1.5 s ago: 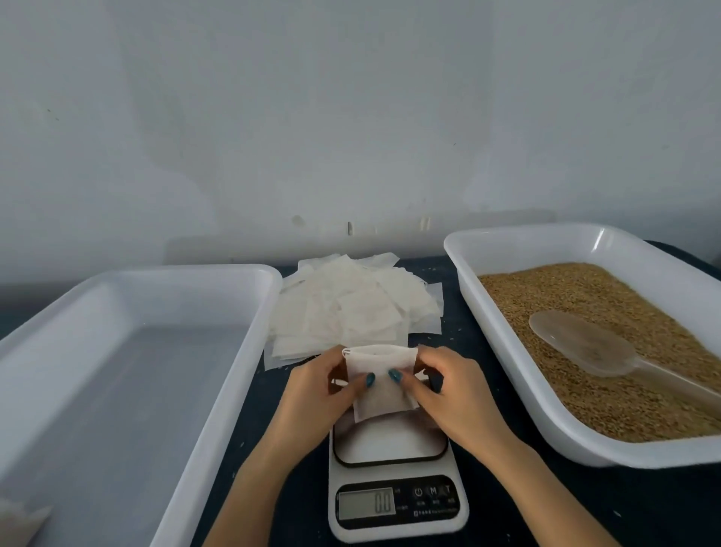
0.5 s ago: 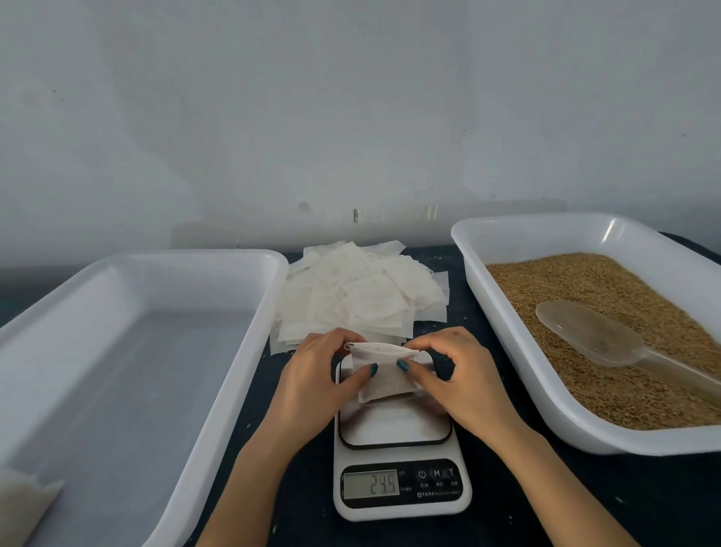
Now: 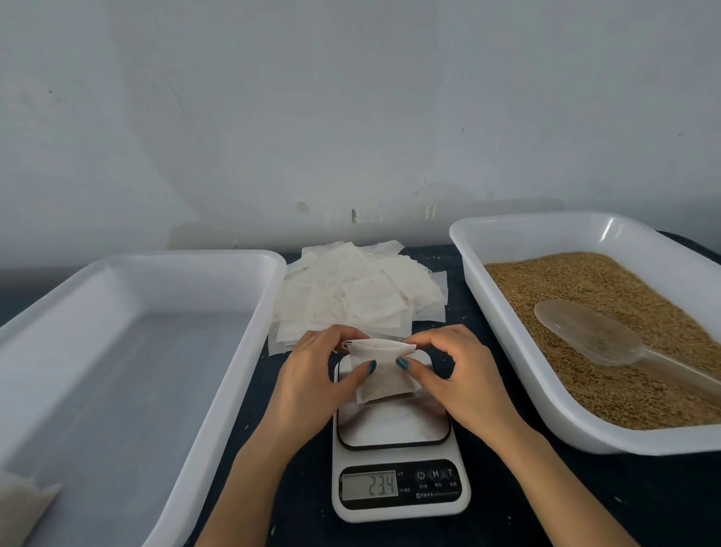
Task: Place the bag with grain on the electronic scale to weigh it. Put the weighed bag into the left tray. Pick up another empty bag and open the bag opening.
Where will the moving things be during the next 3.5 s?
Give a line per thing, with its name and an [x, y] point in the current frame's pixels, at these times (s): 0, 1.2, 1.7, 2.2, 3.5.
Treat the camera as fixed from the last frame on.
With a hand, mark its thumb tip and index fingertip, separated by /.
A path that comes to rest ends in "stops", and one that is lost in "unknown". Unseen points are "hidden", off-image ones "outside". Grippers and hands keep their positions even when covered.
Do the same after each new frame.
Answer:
white drawstring filter bag: [382, 370] outside outside outside hidden
left hand: [369, 366]/[367, 341] outside outside [355, 311]/[356, 315] [392, 297]/[385, 289]
right hand: [403, 364]/[400, 345] [50, 453]/[64, 467] [26, 494]/[50, 465] [374, 316]/[358, 307] [418, 311]/[421, 301]

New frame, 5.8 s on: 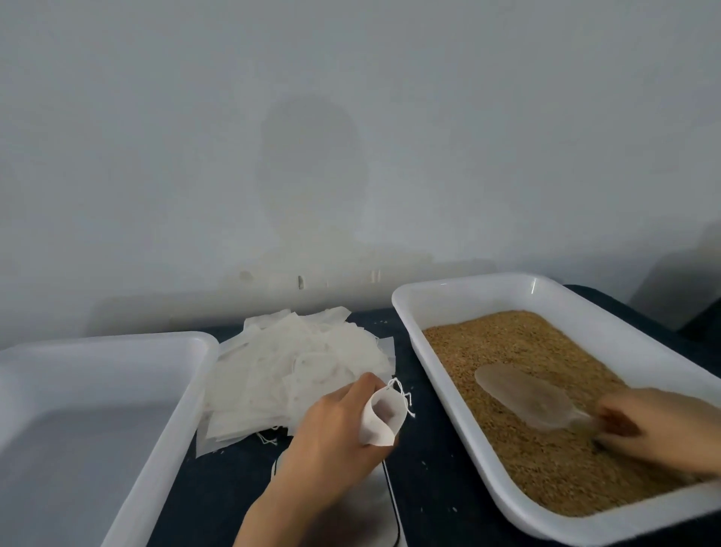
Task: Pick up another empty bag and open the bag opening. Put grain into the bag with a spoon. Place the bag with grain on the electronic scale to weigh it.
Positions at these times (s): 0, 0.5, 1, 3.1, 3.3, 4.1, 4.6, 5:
white drawstring filter bag: [383, 420] [379, 422] hidden hidden hidden [328, 467] stops
clear plastic scoop: [539, 401] [618, 384] hidden hidden hidden [545, 415] stops
right hand: [590, 437]/[587, 419] [652, 360]/[663, 358] unknown

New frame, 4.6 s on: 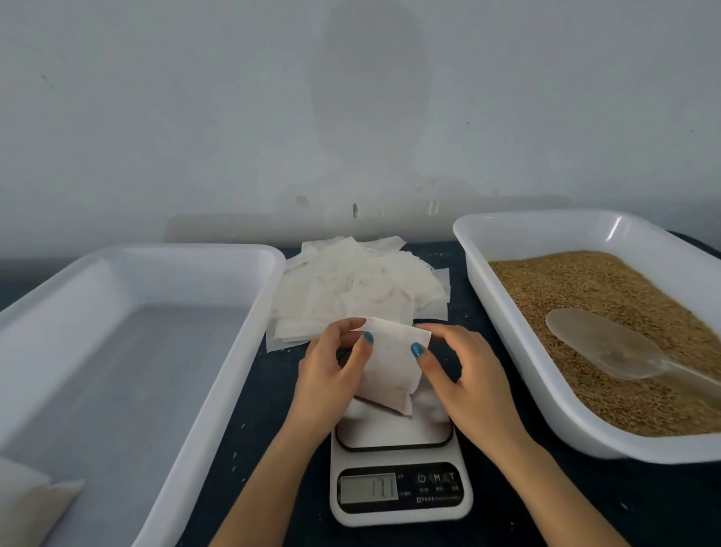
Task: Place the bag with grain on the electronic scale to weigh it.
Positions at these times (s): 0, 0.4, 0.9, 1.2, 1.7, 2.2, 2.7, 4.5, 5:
white drawstring filter bag: [390, 364] [389, 367] [392, 367] [400, 365] [401, 371] [395, 366] [412, 370] hidden hidden
clear plastic scoop: [617, 347] [617, 347] [617, 347] [617, 347] [617, 347] [617, 347] [642, 329] hidden hidden
left hand: [367, 335]/[367, 320] [354, 335]/[355, 320] [373, 342]/[371, 327] [382, 341]/[374, 323] [441, 400]/[400, 315] [416, 371]/[402, 356] [428, 380]/[419, 370] unknown
right hand: [417, 349]/[412, 325] [421, 353]/[420, 329] [419, 353]/[415, 334] [414, 338]/[413, 312] [395, 340]/[399, 337] [649, 328]/[652, 318] outside/[702, 317] unknown

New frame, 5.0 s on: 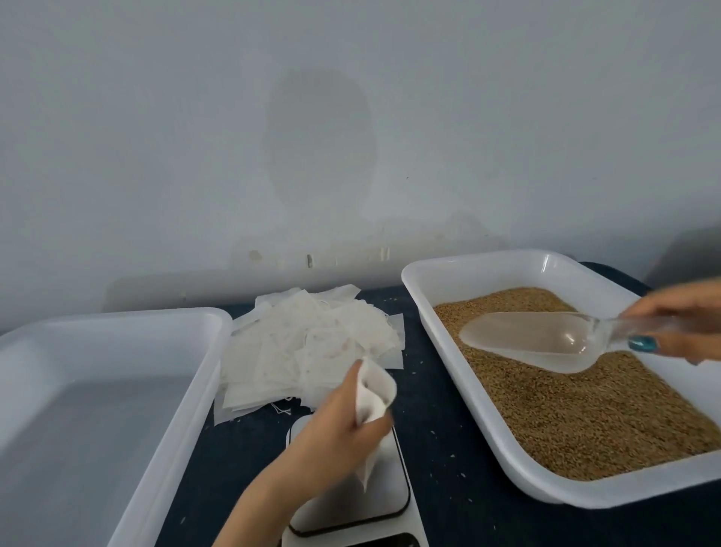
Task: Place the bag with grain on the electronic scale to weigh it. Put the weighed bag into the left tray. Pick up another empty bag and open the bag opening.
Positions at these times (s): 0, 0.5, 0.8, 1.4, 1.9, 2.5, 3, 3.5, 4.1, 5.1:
white drawstring filter bag: hidden hidden [349, 443] [344, 455] [304, 466] outside outside hidden hidden hidden
white drawstring filter bag: hidden hidden hidden hidden hidden hidden hidden hidden [349, 364] [324, 350]

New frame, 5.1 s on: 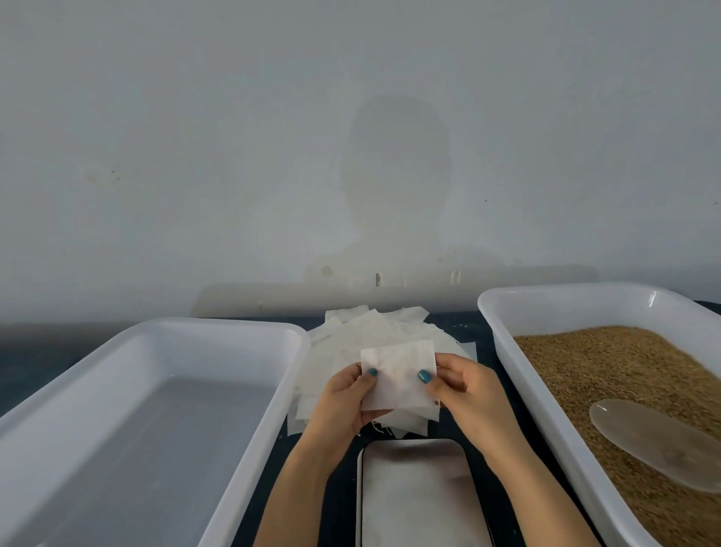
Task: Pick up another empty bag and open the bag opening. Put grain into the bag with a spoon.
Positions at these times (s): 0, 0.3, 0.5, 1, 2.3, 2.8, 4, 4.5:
white drawstring filter bag: [399, 376] [409, 378] [425, 392] [395, 374] [439, 401] [554, 478] hidden hidden
left hand: [373, 371]/[392, 367] [436, 413]/[393, 322] [454, 429]/[436, 346] [414, 386]/[390, 352] [454, 401]/[431, 392] [562, 487]/[542, 473] unknown
right hand: [417, 374]/[419, 355] [418, 379]/[431, 371] [409, 379]/[452, 385] [414, 367]/[408, 359] [588, 431]/[563, 377] outside unknown

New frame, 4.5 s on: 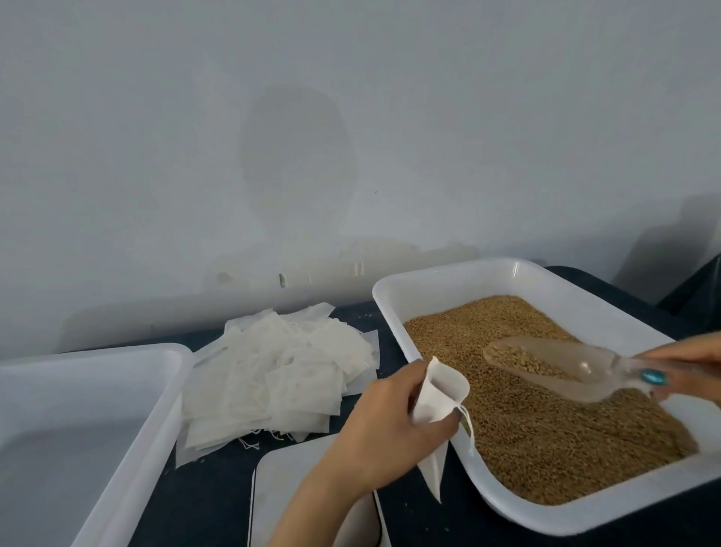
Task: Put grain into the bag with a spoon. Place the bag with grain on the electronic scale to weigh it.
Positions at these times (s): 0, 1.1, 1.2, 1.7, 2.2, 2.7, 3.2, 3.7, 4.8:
white drawstring filter bag: hidden hidden hidden hidden hidden [340, 376] [306, 422] [304, 470] [304, 470]

